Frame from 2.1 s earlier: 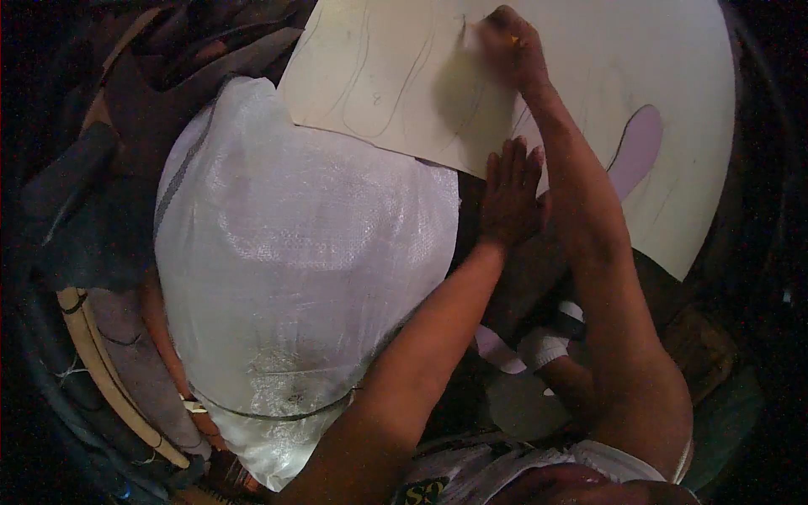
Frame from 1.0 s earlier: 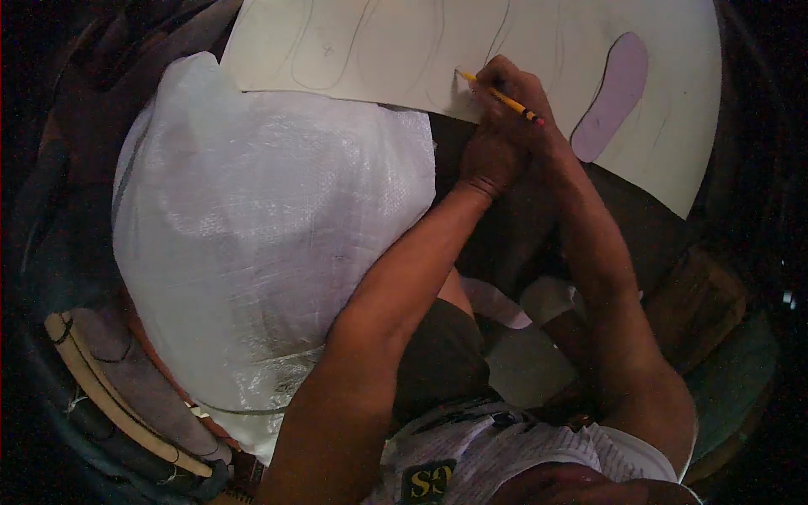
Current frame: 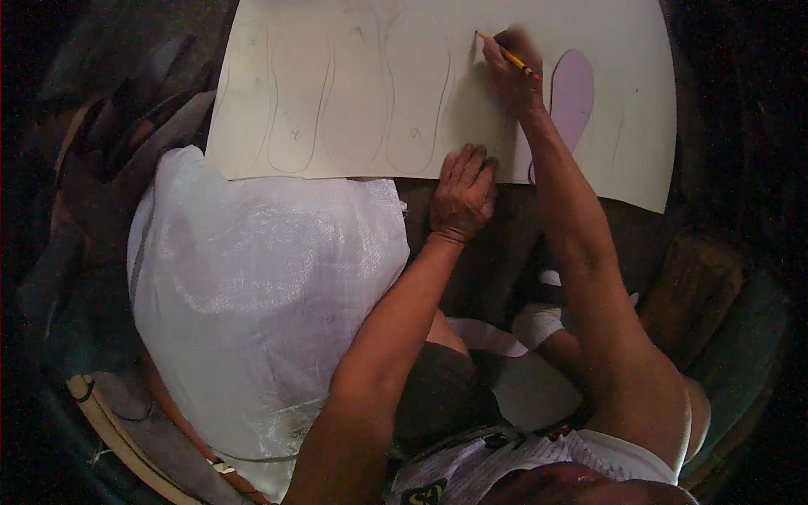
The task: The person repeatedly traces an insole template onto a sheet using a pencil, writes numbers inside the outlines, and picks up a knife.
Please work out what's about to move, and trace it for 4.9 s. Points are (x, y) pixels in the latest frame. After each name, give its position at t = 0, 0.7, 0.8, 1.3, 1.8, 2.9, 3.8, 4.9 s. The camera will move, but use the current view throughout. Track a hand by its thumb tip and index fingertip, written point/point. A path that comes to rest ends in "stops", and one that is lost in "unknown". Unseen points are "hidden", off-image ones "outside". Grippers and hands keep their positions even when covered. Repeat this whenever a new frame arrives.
yellow pencil: (508, 54) (516, 51) (515, 49) (525, 66) hidden (550, 171) (585, 161) (624, 131)
right hand: (486, 39)/(498, 44) (489, 37)/(500, 42) (489, 35)/(501, 41) (501, 51)/(508, 58) (565, 58)/(558, 54) (534, 158)/(544, 156) (561, 156)/(563, 155) (611, 107)/(604, 105)

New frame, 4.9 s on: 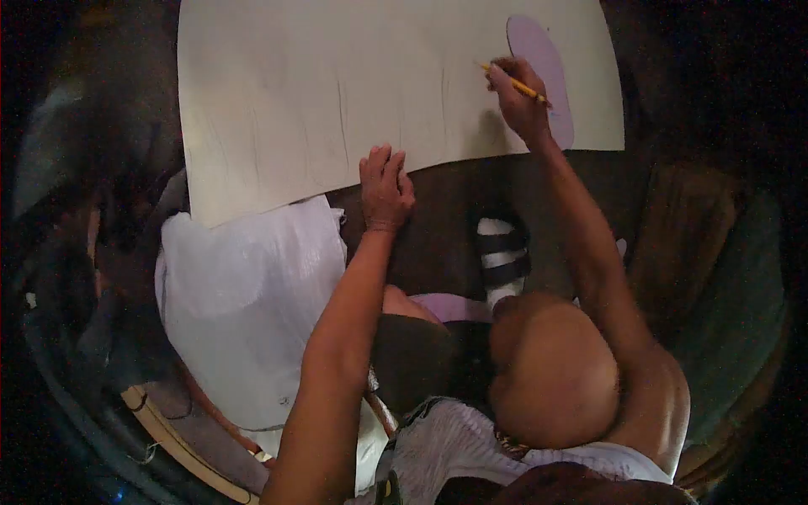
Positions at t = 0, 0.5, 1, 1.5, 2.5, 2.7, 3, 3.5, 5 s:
yellow pencil: (518, 86) (479, 38) (481, 42) (483, 63) (549, 138) (545, 137) (549, 134) (545, 149) hidden
pink insole template: (548, 78) (548, 78) (548, 78) (548, 78) (548, 78) (548, 78) (548, 78) (548, 78) (612, 214)
left hand: (400, 172)/(400, 152) (400, 172)/(400, 153) (399, 172)/(401, 152) (399, 174)/(401, 153) (400, 169)/(399, 149) (399, 169)/(399, 149) (399, 169)/(399, 149) (400, 168)/(399, 149) (304, 344)/(281, 334)
right hand: (491, 68)/(490, 68) (456, 27)/(468, 27) (461, 35)/(470, 36) (466, 57)/(472, 56) (531, 122)/(540, 119) (529, 121)/(539, 121) (531, 121)/(541, 121) (528, 133)/(536, 135) (562, 248)/(573, 233)

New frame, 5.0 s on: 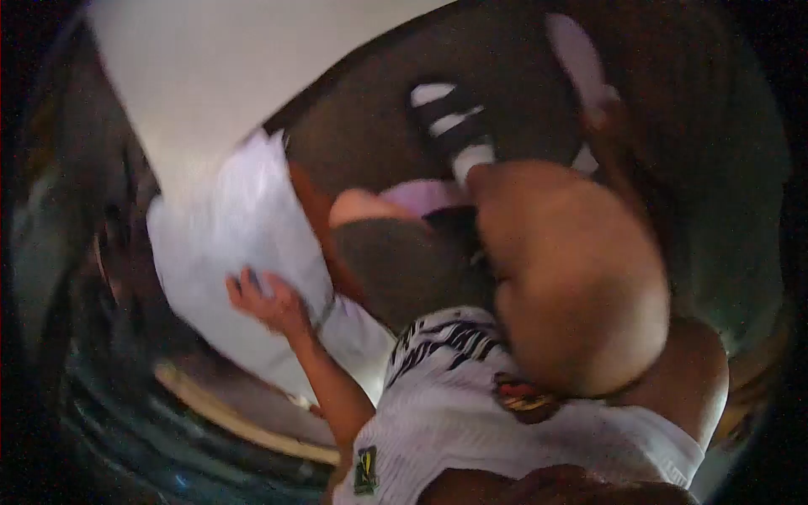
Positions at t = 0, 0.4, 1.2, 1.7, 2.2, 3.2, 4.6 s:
yellow pencil: hidden hidden (471, 202) hidden hidden (508, 26) outside
pink insole template: (582, 66) (529, 100) (432, 170) (510, 114) (678, 15) outside outside
large cream sheet: (240, 32) (240, 32) (240, 32) (240, 32) (240, 32) outside outside
left hand: (264, 268)/(243, 264) (266, 257)/(245, 254) (263, 255)/(245, 254) (263, 264)/(243, 261) (263, 267)/(245, 263) (274, 69)/(291, 71) (401, 3)/(397, 2)
right hand: (532, 112)/(544, 95) (467, 160)/(468, 148) (498, 166)/(495, 151) (643, 190)/(639, 169) (706, 176)/(695, 144) (480, 19)/(478, 27) outside

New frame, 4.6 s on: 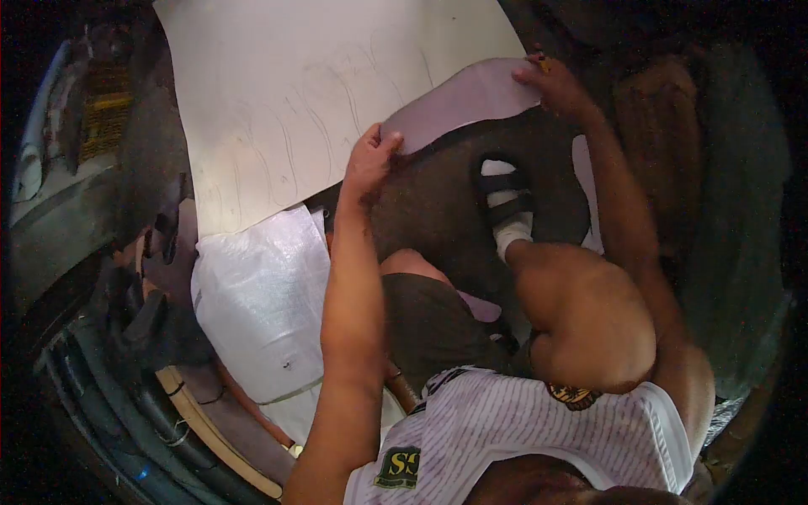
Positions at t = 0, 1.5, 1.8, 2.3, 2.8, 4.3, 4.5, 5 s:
yellow pencil: (542, 63) (484, 102) stops
pink insole template: (457, 104) (451, 68) stops
left hand: (401, 131)/(401, 127) (455, 121)/(432, 85) (455, 120)/(433, 85) (454, 119)/(434, 84) (455, 119)/(433, 83) (458, 116)/(435, 82) (455, 118)/(435, 84) (454, 115)/(428, 79)
right hand: (519, 67)/(518, 61) (480, 120)/(481, 74) (481, 118)/(484, 74) (481, 116)/(482, 73) (482, 115)/(481, 74) (484, 111)/(480, 71) stops

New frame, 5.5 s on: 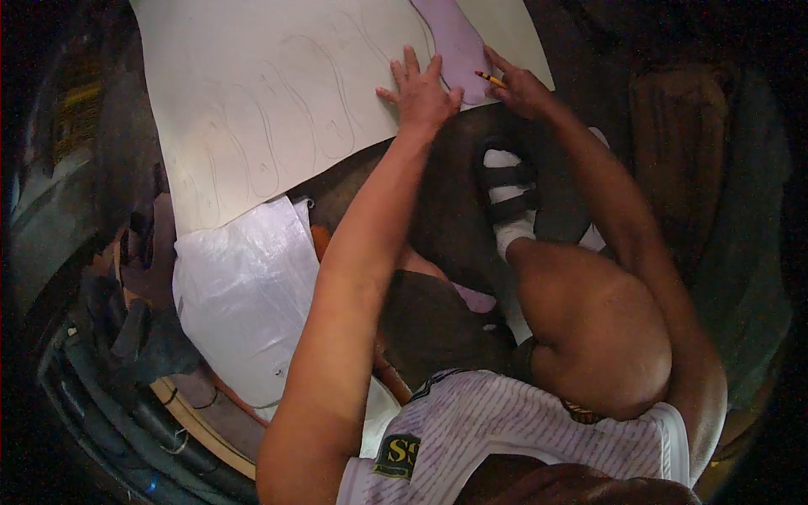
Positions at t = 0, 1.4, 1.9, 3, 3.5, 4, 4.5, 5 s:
yellow pencil: (494, 80) (474, 35) (516, 65) (453, 65) (436, 23) outside outside hidden
pink insole template: (456, 42) (455, 47) (471, 64) (449, 47) (454, 37) (453, 24) stops
left hand: (459, 93)/(437, 54) (492, 62)/(468, 44) (462, 87)/(464, 64) (504, 64)/(479, 43) (473, 54)/(463, 42) (477, 60)/(458, 33) (471, 57)/(453, 33) (467, 56)/(450, 31)
right hand: (493, 92)/(486, 51) (473, 64)/(468, 57) (516, 86)/(513, 75) (454, 73)/(449, 65) (443, 17)/(434, 6) outside outside outside

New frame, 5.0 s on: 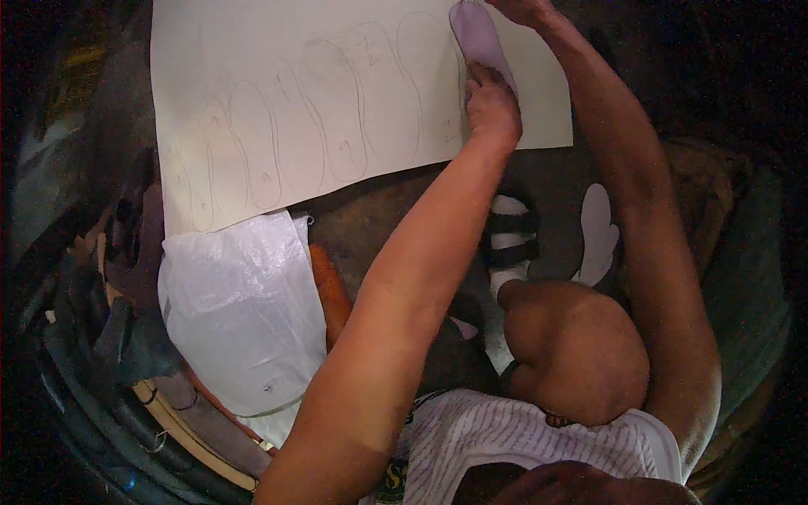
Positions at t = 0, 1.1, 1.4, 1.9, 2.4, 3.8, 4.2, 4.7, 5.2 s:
yellow pencil: hidden (526, 76) (525, 149) (565, 124) (590, 131) (548, 78) (562, 116) (553, 131) (553, 130)
pink insole template: (484, 57) (488, 64) (489, 64) (480, 68) (555, 113) (529, 71) stops
left hand: (494, 95)/(483, 65) (494, 102)/(483, 73) (492, 104)/(479, 73) (487, 108)/(456, 61) (522, 80)/(534, 75) unknown
right hand: outside (526, 79)/(524, 71) (521, 157)/(523, 145) (558, 132)/(559, 134) (596, 107)/(574, 119) (544, 90)/(546, 70) (551, 125)/(555, 100) (543, 142)/(552, 114) (545, 140)/(554, 113)

